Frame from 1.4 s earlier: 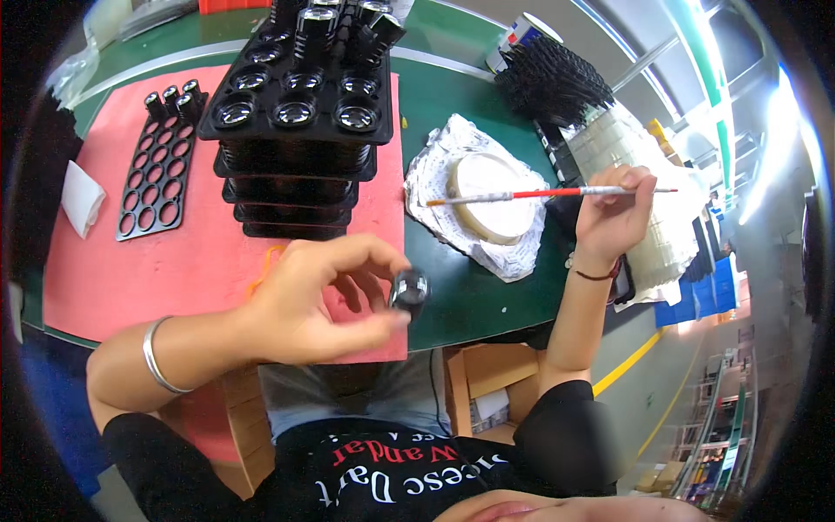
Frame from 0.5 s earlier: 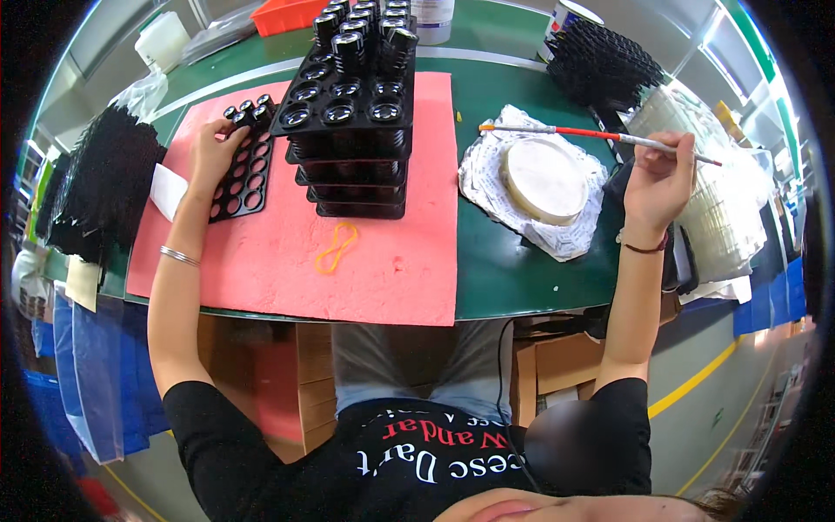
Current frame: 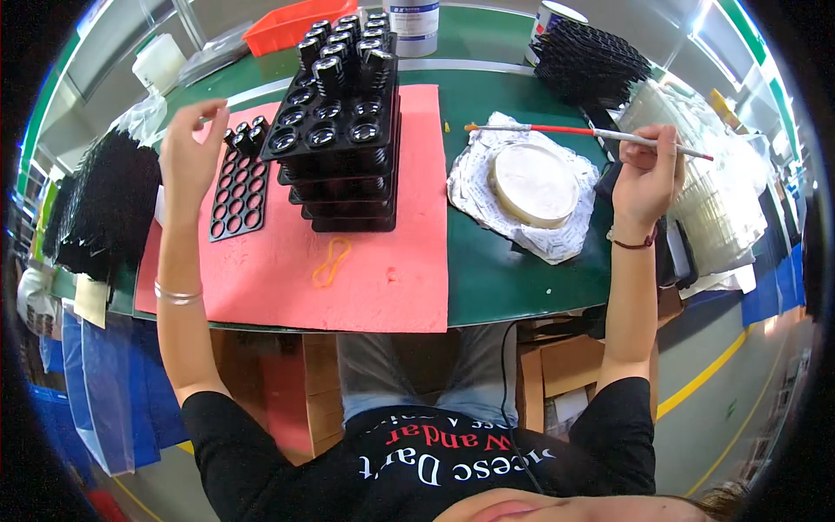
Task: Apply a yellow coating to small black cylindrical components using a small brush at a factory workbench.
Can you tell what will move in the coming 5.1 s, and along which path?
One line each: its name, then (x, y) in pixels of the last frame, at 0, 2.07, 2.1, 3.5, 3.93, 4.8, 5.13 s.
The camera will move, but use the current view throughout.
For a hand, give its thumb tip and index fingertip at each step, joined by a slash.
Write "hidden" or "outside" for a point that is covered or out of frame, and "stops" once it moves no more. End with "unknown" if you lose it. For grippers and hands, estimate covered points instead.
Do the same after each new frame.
red and white paintbrush: (590, 132) (622, 165) (619, 163) (584, 185) (593, 169) (615, 115) (617, 119)
black cylindrical component: (327, 74) (456, 230) (456, 229) (461, 225) (457, 227) (220, 145) (227, 146)
left hand: (230, 110)/(223, 105) (455, 242)/(451, 228) (454, 240)/(448, 229) (446, 236)/(457, 221) (446, 241)/(459, 221) (222, 149)/(217, 147) (232, 153)/(225, 156)
right hand: (678, 136)/(651, 133) (714, 160)/(679, 162) (715, 163)/(680, 164) (695, 150)/(662, 158) (697, 147)/(668, 160) (686, 136)/(657, 118) (684, 134)/(653, 117)

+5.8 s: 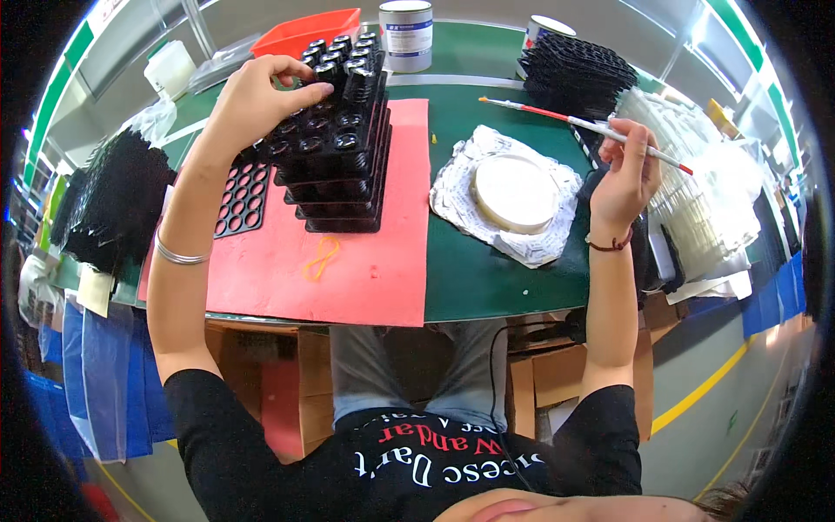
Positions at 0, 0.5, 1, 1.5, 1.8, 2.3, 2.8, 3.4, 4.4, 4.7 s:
red and white paintbrush: (587, 125) (597, 139) (602, 170) (598, 169) (587, 160) (580, 154) (582, 143) (580, 141) (557, 181) (546, 193)
black cylindrical component: (327, 78) (290, 124) (411, 273) (412, 251) (419, 234) (425, 230) (426, 230) (424, 229) (437, 229) (442, 233)
left hand: (319, 89)/(299, 78) (333, 148)/(314, 114) (419, 279)/(417, 252) (412, 251)/(416, 233) (408, 234)/(415, 223) (406, 226)/(410, 222) (405, 226)/(410, 222) (405, 226)/(407, 222) (407, 226)/(412, 216) (412, 231)/(415, 221)
right hand: (645, 131)/(615, 124) (654, 139)/(621, 139) (647, 149)/(613, 159) (672, 139)/(641, 153) (679, 143)/(645, 156) (683, 142)/(650, 151) (688, 146)/(653, 150) (686, 144)/(651, 148) (678, 149)/(641, 155) (667, 151)/(628, 160)

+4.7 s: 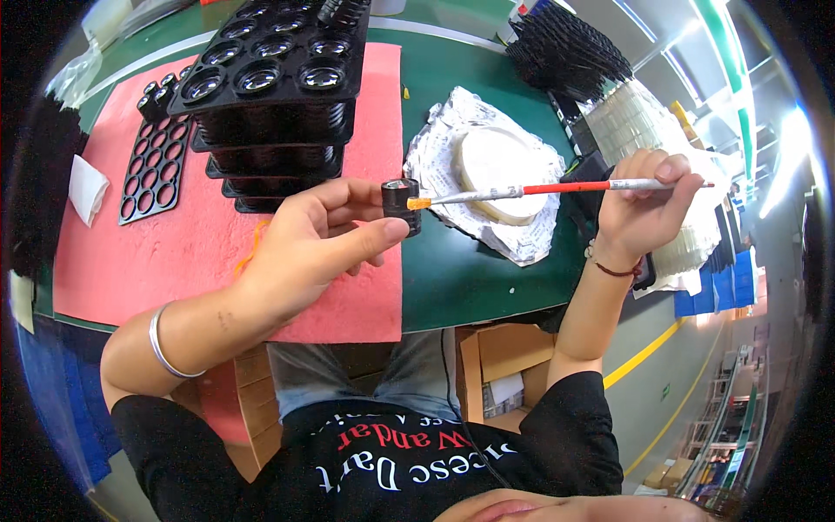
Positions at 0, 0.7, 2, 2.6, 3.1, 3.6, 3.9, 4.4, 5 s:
red and white paintbrush: (561, 188) (559, 177) (590, 130) (601, 138) (641, 188) (619, 173) (592, 165) (572, 175) (575, 177)
black cylindrical component: (401, 207) (404, 213) (175, 106) hidden hidden hidden hidden hidden hidden
black cylindrical component: (339, 10) (339, 10) (339, 10) (336, 8) (470, 283) (424, 226) (427, 209) (427, 204) (434, 212)
left hand: (402, 227)/(396, 206) (397, 237)/(397, 206) (183, 118)/(174, 118) (337, 20)/outside (426, 285)/(477, 253) (423, 249)/(415, 234) (430, 230)/(416, 230) (426, 216)/(417, 225) (432, 237)/(434, 217)
right hand: (704, 181)/(665, 177) (693, 167)/(658, 164) (679, 149)/(651, 141) (664, 143)/(637, 140) (678, 170)/(642, 174) (701, 171)/(669, 172) (713, 177)/(679, 175) (702, 172)/(666, 170) (699, 167)/(666, 168)

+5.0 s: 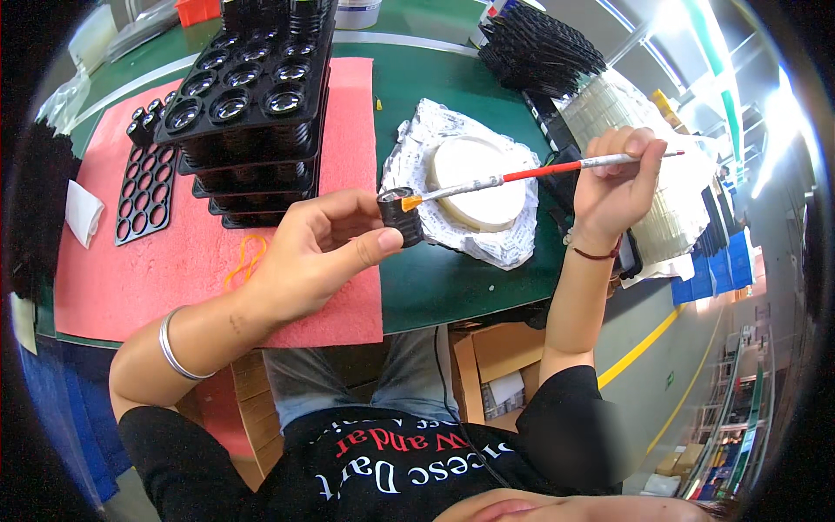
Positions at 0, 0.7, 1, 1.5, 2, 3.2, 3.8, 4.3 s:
red and white paintbrush: (543, 171) (562, 141) (565, 129) (564, 129) (565, 127) (604, 177) (572, 163) (531, 169)
black cylindrical component: (401, 217) (330, 283) (124, 140) (147, 139) (145, 142) hidden hidden hidden
black cylindrical component: hidden hidden hidden hidden hidden (394, 264) (382, 226) (384, 217)
left hand: (399, 239)/(403, 221) (327, 321)/(322, 257) (129, 147)/(119, 137) (151, 143)/(144, 147) (124, 134)/(117, 125) (381, 276)/(397, 240) (380, 246)/(374, 227) (382, 234)/(377, 220)
right hand: (669, 148)/(634, 153) (668, 148)/(639, 148) (669, 141)/(640, 137) (668, 143)/(635, 140) (663, 140)/(632, 138) (653, 159)/(614, 163) (677, 151)/(645, 158) (665, 148)/(626, 149)

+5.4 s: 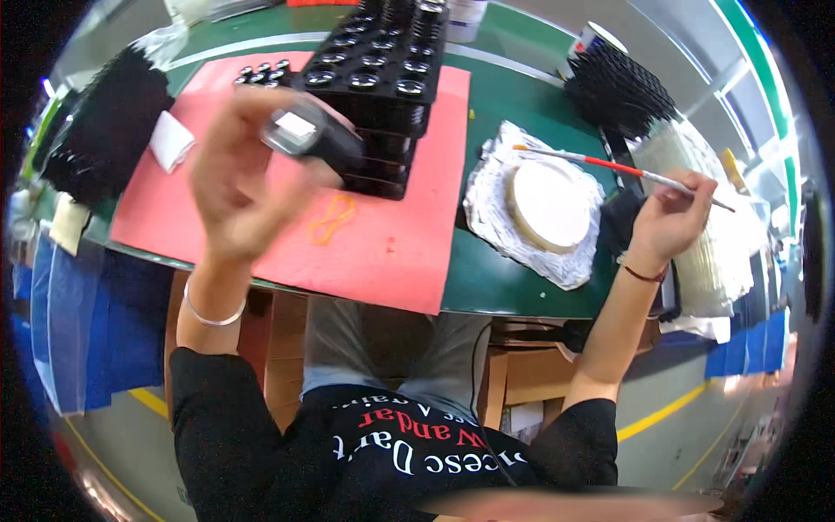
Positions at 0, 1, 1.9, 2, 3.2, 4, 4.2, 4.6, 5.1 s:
red and white paintbrush: (625, 168) (627, 164) (642, 177) (646, 182) (641, 176) (637, 171) (636, 169) (629, 163) (630, 161)
black cylindrical component: (311, 134) (227, 99) hidden hidden hidden hidden hidden hidden hidden
black cylindrical component: hidden hidden outside outside (462, 234) (469, 231) (467, 228) (462, 228) (460, 223)
round white dish: (551, 205) (551, 205) (551, 205) (551, 205) (546, 204) (531, 151) stops
crumpled white cloth: (535, 207) (535, 207) (535, 207) (535, 207) (532, 207) (524, 159) stops
left hand: (331, 165)/(309, 97) (228, 108)/(219, 103) outside outside (455, 253)/(461, 224) (464, 251)/(466, 225) (464, 248)/(466, 224) (459, 248)/(460, 224) (459, 242)/(459, 218)
right hand: (714, 188)/(693, 184) (709, 178)/(685, 175) (710, 183)/(678, 174) (710, 186)/(678, 178) (671, 160)/(648, 168) (671, 159)/(645, 162) (668, 159)/(643, 164) (663, 153)/(637, 160) (669, 152)/(642, 159)

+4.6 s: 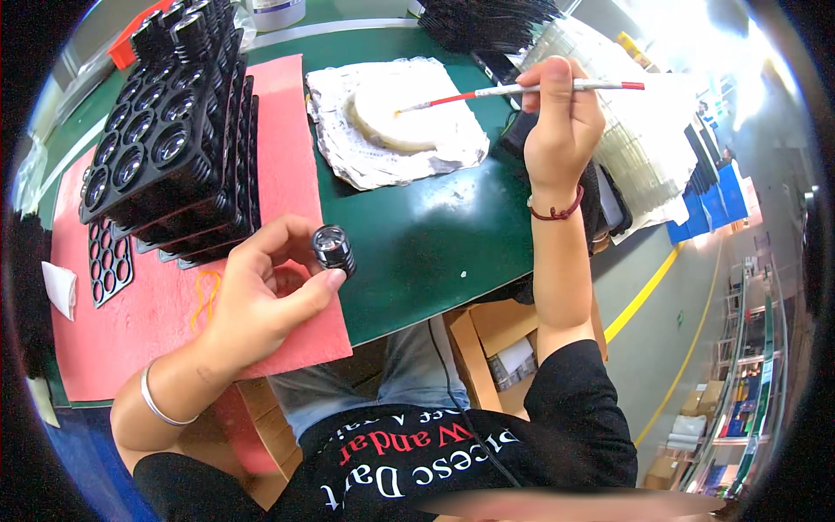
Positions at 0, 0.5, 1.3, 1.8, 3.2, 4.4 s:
red and white paintbrush: (519, 89) (520, 85) (536, 92) (539, 93) (474, 137) (500, 90)
black cylindrical component: (334, 251) (330, 245) (326, 240) (325, 240) (322, 217) (86, 228)
left hand: (339, 277)/(331, 246) (335, 270)/(327, 240) (331, 264)/(323, 234) (331, 264)/(323, 234) (321, 239)/(319, 219) (106, 235)/(86, 218)
right hand: (562, 63)/(528, 82) (571, 60)/(536, 78) (582, 59)/(549, 81) (590, 64)/(556, 83) (631, 86)/(589, 101) (630, 81)/(589, 82)

